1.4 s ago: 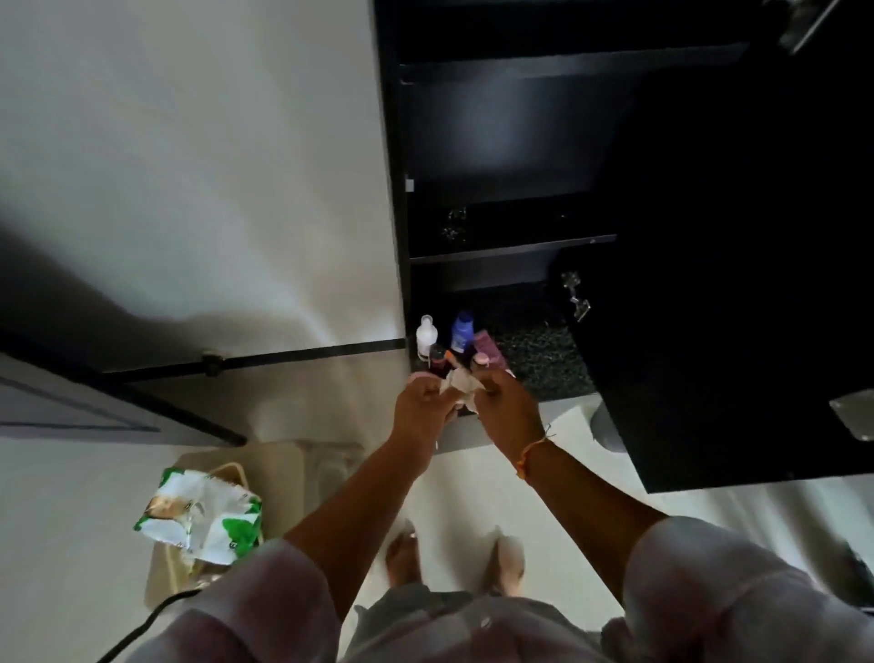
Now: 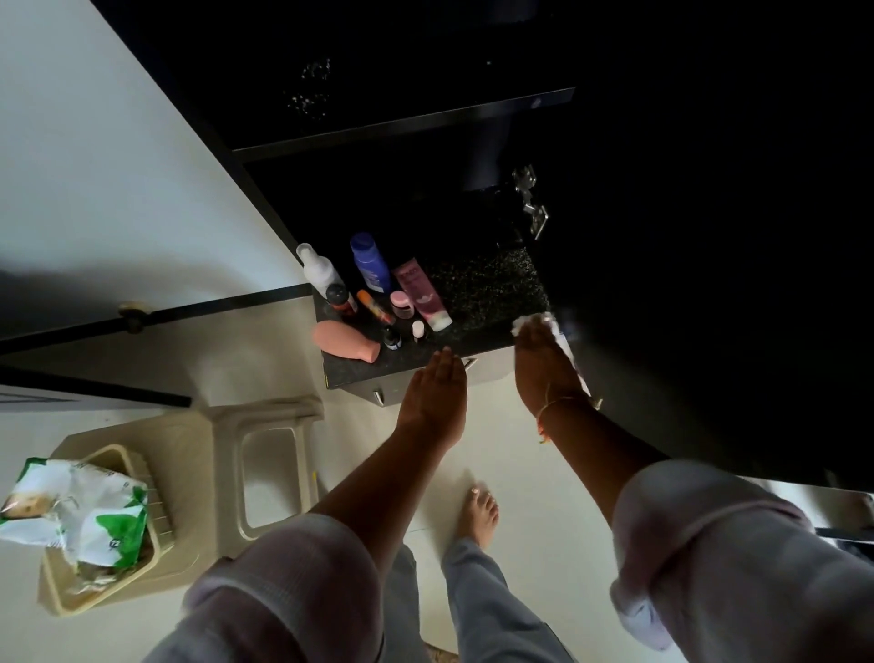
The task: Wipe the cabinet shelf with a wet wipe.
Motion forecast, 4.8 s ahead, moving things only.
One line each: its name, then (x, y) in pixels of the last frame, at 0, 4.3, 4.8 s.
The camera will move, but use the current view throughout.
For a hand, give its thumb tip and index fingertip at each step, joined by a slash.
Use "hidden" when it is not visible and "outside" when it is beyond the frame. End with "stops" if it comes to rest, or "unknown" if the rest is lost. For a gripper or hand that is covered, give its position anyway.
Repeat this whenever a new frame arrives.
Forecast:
white wet wipe: (535, 324) (479, 292) (490, 236)
left hand: (455, 397)/(451, 346) (452, 379)/(456, 347) unknown
right hand: (521, 349)/(516, 322) (473, 321)/(467, 287) (491, 252)/(488, 229)

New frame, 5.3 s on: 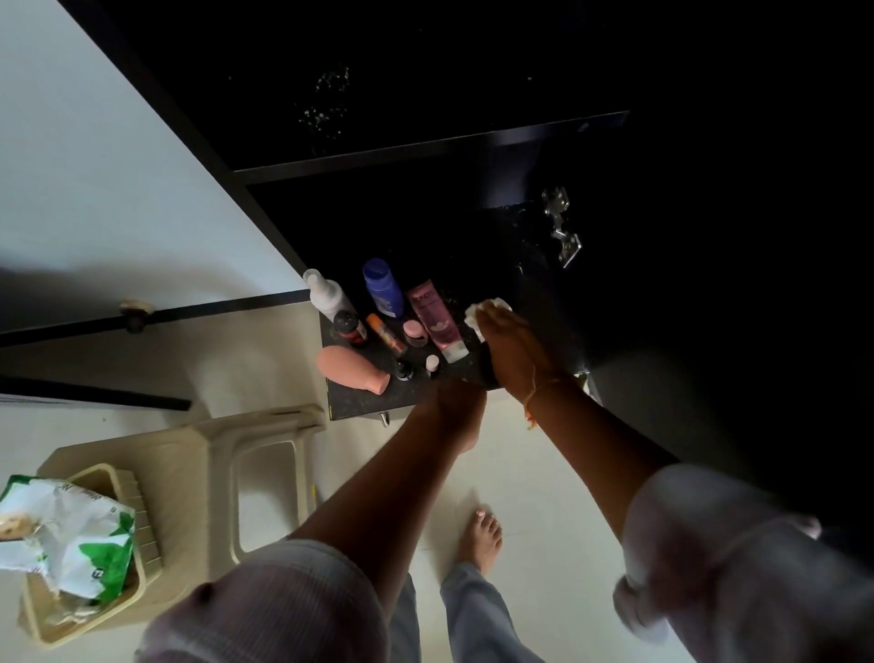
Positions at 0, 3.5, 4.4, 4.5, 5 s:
white wet wipe: (485, 314) hidden (489, 385) (480, 403) (360, 427)

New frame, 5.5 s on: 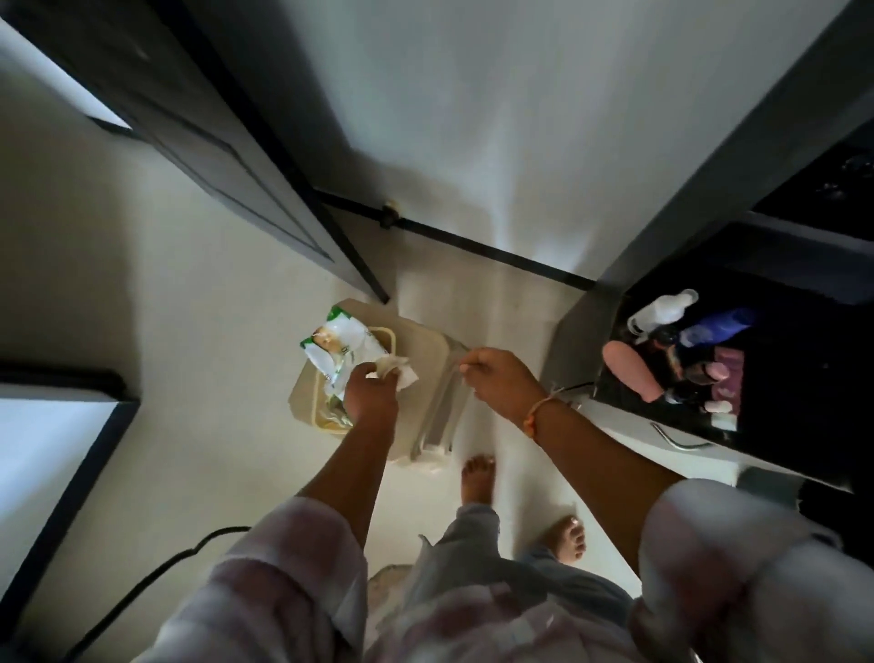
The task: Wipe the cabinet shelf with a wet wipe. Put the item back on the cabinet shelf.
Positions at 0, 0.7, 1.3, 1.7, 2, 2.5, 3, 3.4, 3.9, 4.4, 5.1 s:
white wet wipe: (395, 369) (383, 354) stops
small dark bottle with black cap: (679, 394) (679, 394) (679, 394) (679, 394) (675, 395) (674, 392) (727, 345) outside (860, 139) (852, 150) (840, 166)
nail polish bottle with white cap: (716, 407) (716, 407) (716, 407) (716, 407) (716, 407) (712, 401) (842, 397) outside outside outside outside
left hand: (401, 367)/(385, 363) (381, 355)/(363, 348) (535, 369)/(530, 351) (694, 411)/(690, 411) (704, 406)/(713, 383) (701, 399)/(708, 389) (778, 365)/(782, 349) outside outside outside (698, 363)/(703, 359)
right hand: (465, 367)/(457, 367) (449, 390)/(447, 391) (549, 382)/(551, 368) (728, 433)/(733, 437) (730, 418)/(742, 399) (713, 406)/(717, 398) (834, 403)/(840, 403) outside outside outside (809, 382)/(804, 387)

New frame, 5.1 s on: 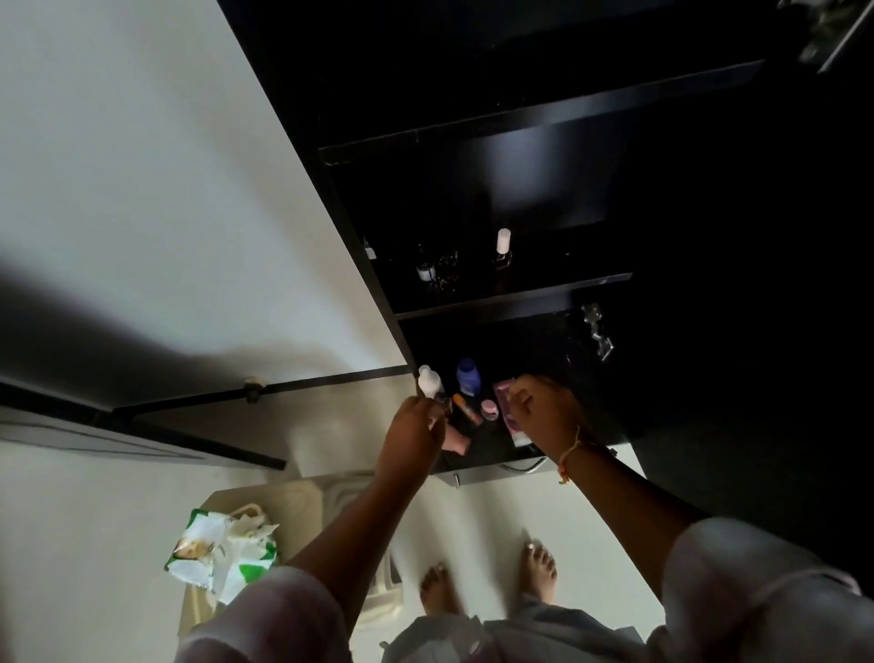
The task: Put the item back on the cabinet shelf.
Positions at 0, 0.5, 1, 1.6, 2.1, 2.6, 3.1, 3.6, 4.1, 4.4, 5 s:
peach lotion bottle: (453, 440) (431, 427) (428, 427) (466, 422) (469, 261) (444, 25) (431, 43) (435, 44) (416, 57) stops
small pink bottle: (489, 409) (489, 409) (488, 413) (505, 405) (563, 258) (654, 10) (587, 36) (584, 18) (605, 13) (605, 13) hidden
left hand: (439, 420)/(445, 415) (452, 461)/(463, 436) (462, 441)/(468, 431) (473, 429)/(465, 411) (477, 266)/(467, 243) (421, 11)/outside (400, 40)/(376, 2) (433, 54)/(394, 2) (495, 211)/(489, 184) (481, 337)/(479, 327) (430, 394)/(411, 367)
right hand: (514, 395)/(515, 399) (489, 428)/(494, 402) (485, 416)/(487, 408) (497, 411)/(503, 402) (549, 266)/(560, 257) (658, 35)/(654, 11) (605, 43)/(578, 38) (608, 25)/(586, 17) (533, 189)/(532, 175) (507, 326)/(506, 330) (479, 390)/(486, 360)

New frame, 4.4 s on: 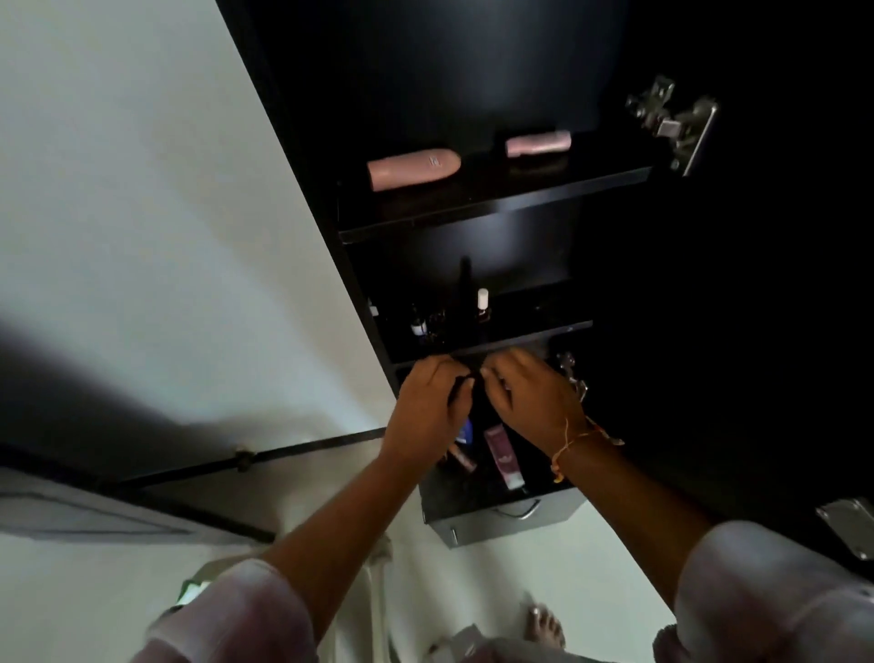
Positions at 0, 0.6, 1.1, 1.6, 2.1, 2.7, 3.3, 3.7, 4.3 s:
white pump bottle: (424, 433) (424, 433) (423, 427) (426, 428) (431, 408) (444, 391) stops
blue lotion bottle: (466, 432) (466, 432) (457, 425) (460, 422) (496, 396) (517, 377) stops
left hand: (469, 378)/(467, 370) (426, 440)/(407, 416) (429, 427)/(421, 408) (417, 426)/(417, 412) (420, 408)/(422, 394) (436, 385)/(435, 373) (438, 383)/(447, 382) (436, 371)/(424, 378) (450, 426)/(436, 417)
right hand: (490, 367)/(490, 371) (470, 435)/(475, 407) (458, 429)/(455, 407) (458, 422)/(461, 406) (498, 390)/(505, 386) (515, 366)/(526, 366) (513, 370)/(528, 363) (517, 382)/(532, 372) (479, 432)/(489, 433)

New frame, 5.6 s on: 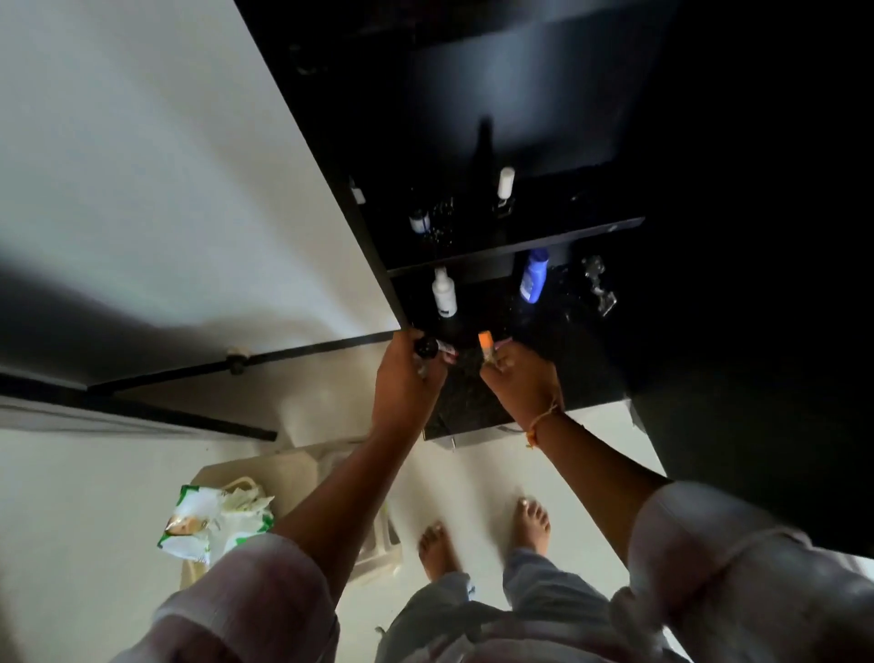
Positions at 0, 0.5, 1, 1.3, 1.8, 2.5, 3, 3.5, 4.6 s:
black bottle with red label: (433, 350) (453, 191) hidden hidden hidden hidden hidden hidden hidden
small tube with orange cap: (488, 347) (545, 204) hidden hidden hidden hidden hidden hidden hidden
left hand: (444, 354)/(433, 340) (475, 211)/(452, 151) unknown
right hand: (485, 366)/(492, 367) (531, 249)/(546, 229) unknown

